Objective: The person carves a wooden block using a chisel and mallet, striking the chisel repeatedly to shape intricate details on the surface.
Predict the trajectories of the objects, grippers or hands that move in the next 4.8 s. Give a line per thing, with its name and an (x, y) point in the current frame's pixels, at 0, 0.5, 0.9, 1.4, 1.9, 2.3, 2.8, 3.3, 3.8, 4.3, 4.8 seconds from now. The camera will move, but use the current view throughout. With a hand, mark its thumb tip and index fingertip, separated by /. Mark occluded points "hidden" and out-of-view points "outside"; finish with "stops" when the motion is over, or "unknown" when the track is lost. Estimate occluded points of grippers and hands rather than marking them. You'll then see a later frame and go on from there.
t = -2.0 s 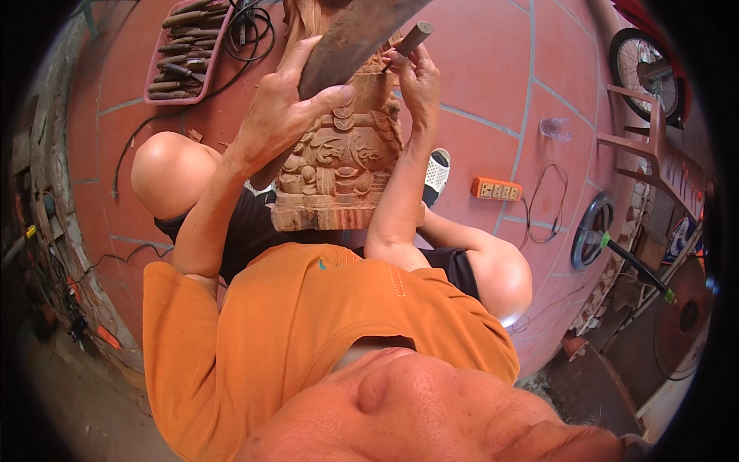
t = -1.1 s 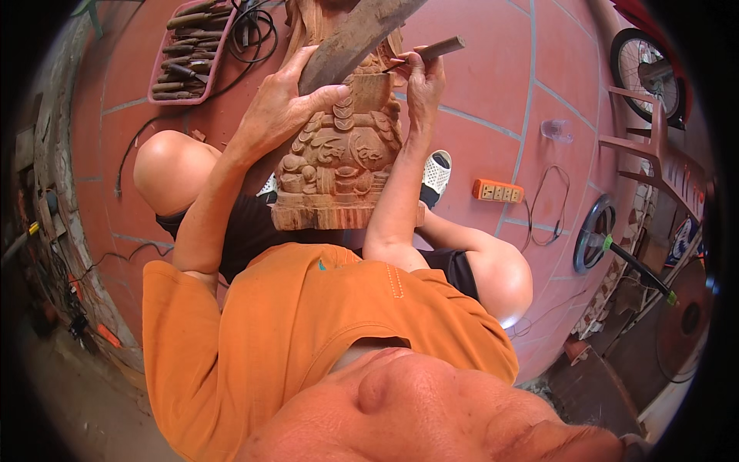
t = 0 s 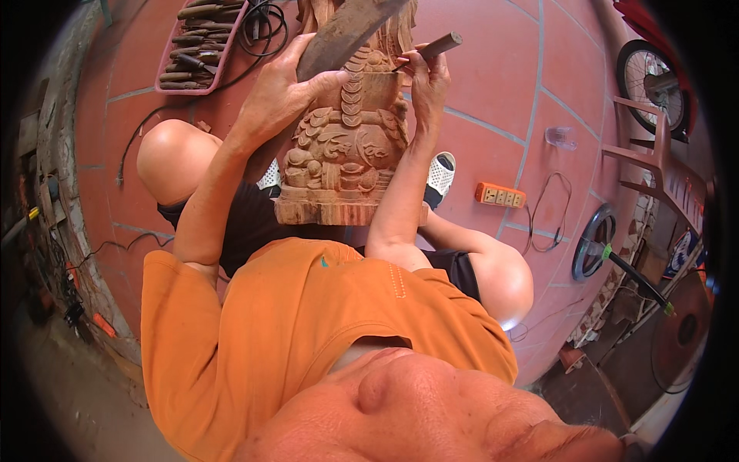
long flat wooden mallet: (323, 55) (304, 57) (302, 66) (291, 70) (299, 69) (329, 80) (319, 67) (300, 69) (301, 71) (303, 73) (311, 74)
carving chisel: (425, 53) (413, 45) (397, 46) (383, 46) (387, 49) (381, 49) (375, 50) (397, 47) (387, 46) (380, 45) (378, 47)
left hand: (348, 78)/(327, 39) (331, 76)/(314, 38) (327, 86)/(311, 46) (316, 91)/(301, 45) (321, 97)/(305, 44) (340, 111)/(319, 54) (328, 98)/(310, 49) (319, 98)/(298, 43) (319, 101)/(299, 48) (328, 105)/(306, 44) (337, 107)/(316, 45)
right hand: (412, 52)/(414, 48) (400, 44)/(400, 39) (378, 48)/(381, 41) (363, 54)/(372, 43) (367, 55)/(375, 43) (364, 57)/(370, 39) (364, 52)/(370, 36) (377, 50)/(384, 42) (365, 51)/(374, 43) stops

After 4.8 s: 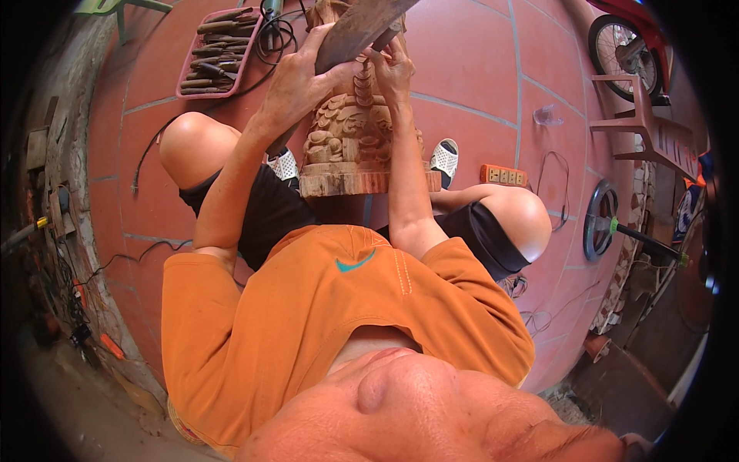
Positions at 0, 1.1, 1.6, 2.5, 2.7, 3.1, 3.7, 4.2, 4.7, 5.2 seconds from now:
long flat wooden mallet: (337, 47) (333, 52) (328, 46) (327, 48) (327, 52) (324, 50) (309, 46) (308, 46) (295, 44) (293, 55)
carving chisel: (380, 43) (375, 46) (380, 38) (368, 44) (370, 45) (371, 41) (376, 35) (362, 36) (356, 28) (344, 30)
left hand: (360, 68)/(338, 29) (347, 73)/(326, 35) (342, 67)/(319, 31) (340, 73)/(318, 36) (340, 73)/(319, 34) (336, 72)/(312, 35) (335, 60)/(308, 23) (335, 60)/(309, 25) (322, 52)/(300, 21) (313, 60)/(292, 36)
right hand: (366, 47)/(377, 41) (363, 47)/(371, 38) (364, 46)/(372, 38) (357, 46)/(365, 38) (358, 46)/(365, 38) (360, 46)/(368, 36) (362, 42)/(371, 36) (350, 42)/(358, 29) (344, 41)/(353, 24) (336, 50)/(337, 27)

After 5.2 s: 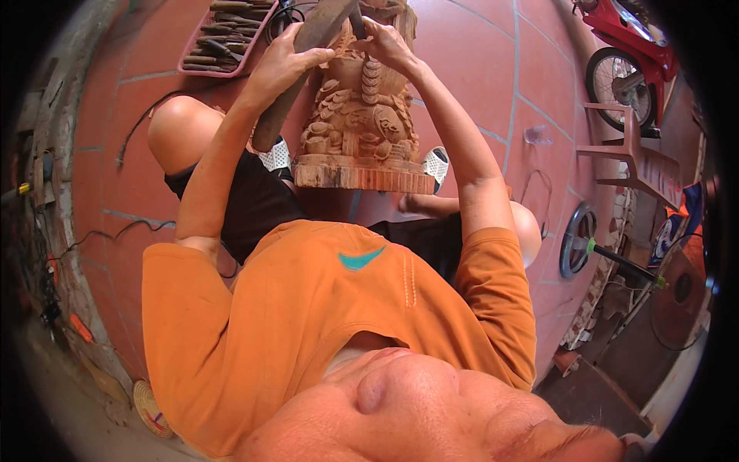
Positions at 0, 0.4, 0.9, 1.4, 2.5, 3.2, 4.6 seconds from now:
long flat wooden mallet: (309, 42) (307, 44) (308, 51) (310, 52) (314, 56) (316, 58) (324, 61)
carving chisel: (358, 27) (353, 26) (354, 26) (368, 31) (366, 31) (360, 33) (372, 37)
left hand: (329, 50)/(311, 23) (326, 53)/(312, 38) (332, 55)/(319, 46) (331, 61)/(320, 53) (337, 67)/(323, 49) (337, 67)/(322, 46) (345, 76)/(325, 45)
right hand: (347, 45)/(351, 23) (346, 45)/(348, 27) (347, 44)/(348, 25) (354, 44)/(358, 32) (359, 44)/(356, 27) (351, 46)/(355, 29) (361, 47)/(364, 33)

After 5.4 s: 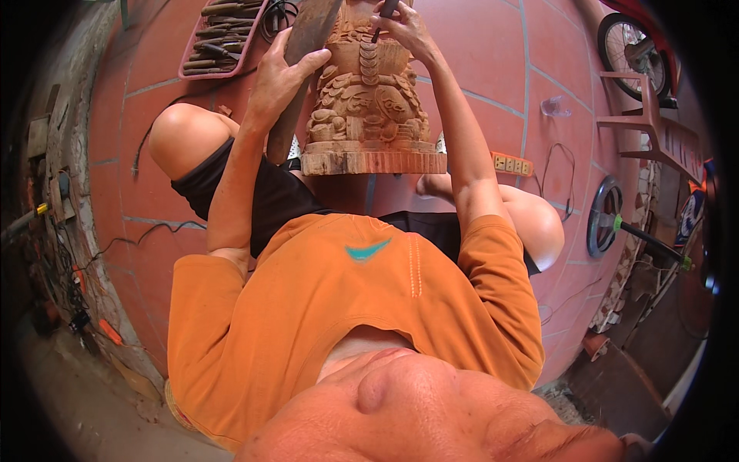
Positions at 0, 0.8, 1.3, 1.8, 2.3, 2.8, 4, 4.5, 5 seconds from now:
long flat wooden mallet: (304, 46) (310, 46) (315, 47) (323, 50) (321, 48) (330, 32) (392, 16) (396, 19) (388, 28)
carving chisel: (385, 14) (405, 20) (413, 26) (416, 44) (415, 42) (412, 42) stops
left hand: (327, 51)/(311, 32) (335, 58)/(313, 30) (338, 58)/(320, 30) (346, 63)/(322, 33) (342, 63)/(324, 36) (351, 46)/(341, 16) (393, 36)/(392, 3) (381, 23)/(391, 4) (385, 37)/(395, 14)
right hand: (372, 19)/(377, 10) (389, 33)/(391, 23) (396, 39)/(401, 28) (394, 48)/(405, 38) (392, 48)/(404, 38) (391, 47)/(399, 37) (392, 42)/(388, 35) (388, 36)/(388, 30) (387, 38)/(387, 31)

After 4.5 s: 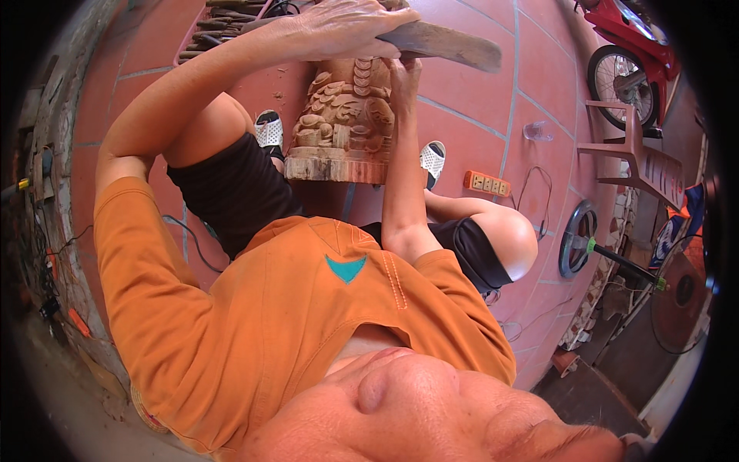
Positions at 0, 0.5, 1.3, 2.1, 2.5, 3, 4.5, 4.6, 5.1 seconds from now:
long flat wooden mallet: (398, 35) (389, 43) (371, 19) (402, 28) (374, 22) (379, 20) (380, 37) stops
carving chisel: (406, 57) (404, 60) (415, 58) (411, 50) (413, 54) (407, 52) (392, 52) stops
left hand: (384, 37)/(396, 20) (386, 52)/(398, 30) (373, 41)/(385, 3) (394, 49)/(409, 17) (378, 43)/(385, 10) (386, 46)/(394, 5) (368, 49)/(375, 25) (367, 51)/(372, 27) (367, 57)/(361, 32)

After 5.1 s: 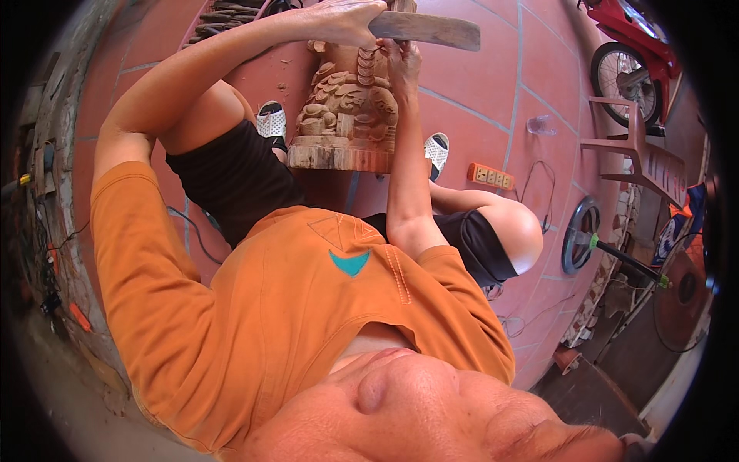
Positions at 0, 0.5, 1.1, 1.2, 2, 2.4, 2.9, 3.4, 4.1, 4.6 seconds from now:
long flat wooden mallet: (385, 24) (384, 21) (381, 18) (378, 9) (380, 6) (374, 18) (367, 20) (359, 4) outside (319, 32)
carving chisel: (400, 44) (396, 42) (401, 42) (415, 39) (391, 36) (385, 40) (382, 40) (386, 34) (379, 32) (376, 31)
left hand: (371, 46)/(365, 22) (377, 39)/(369, 11) (377, 38)/(363, 9) (379, 33)/(363, 3) (376, 28)/outside (368, 38)/(357, 13) (359, 39)/(354, 13) (359, 23)/outside (360, 20)/outside (347, 55)/(332, 26)
right hand: (385, 37)/(388, 31) (382, 37)/(388, 30) (388, 39)/(394, 34) (395, 37)/(402, 33) (368, 39)/(383, 28) (368, 39)/(382, 28) (370, 37)/(380, 27) (367, 37)/(381, 34) (360, 37)/(379, 37) (357, 37)/(374, 32)

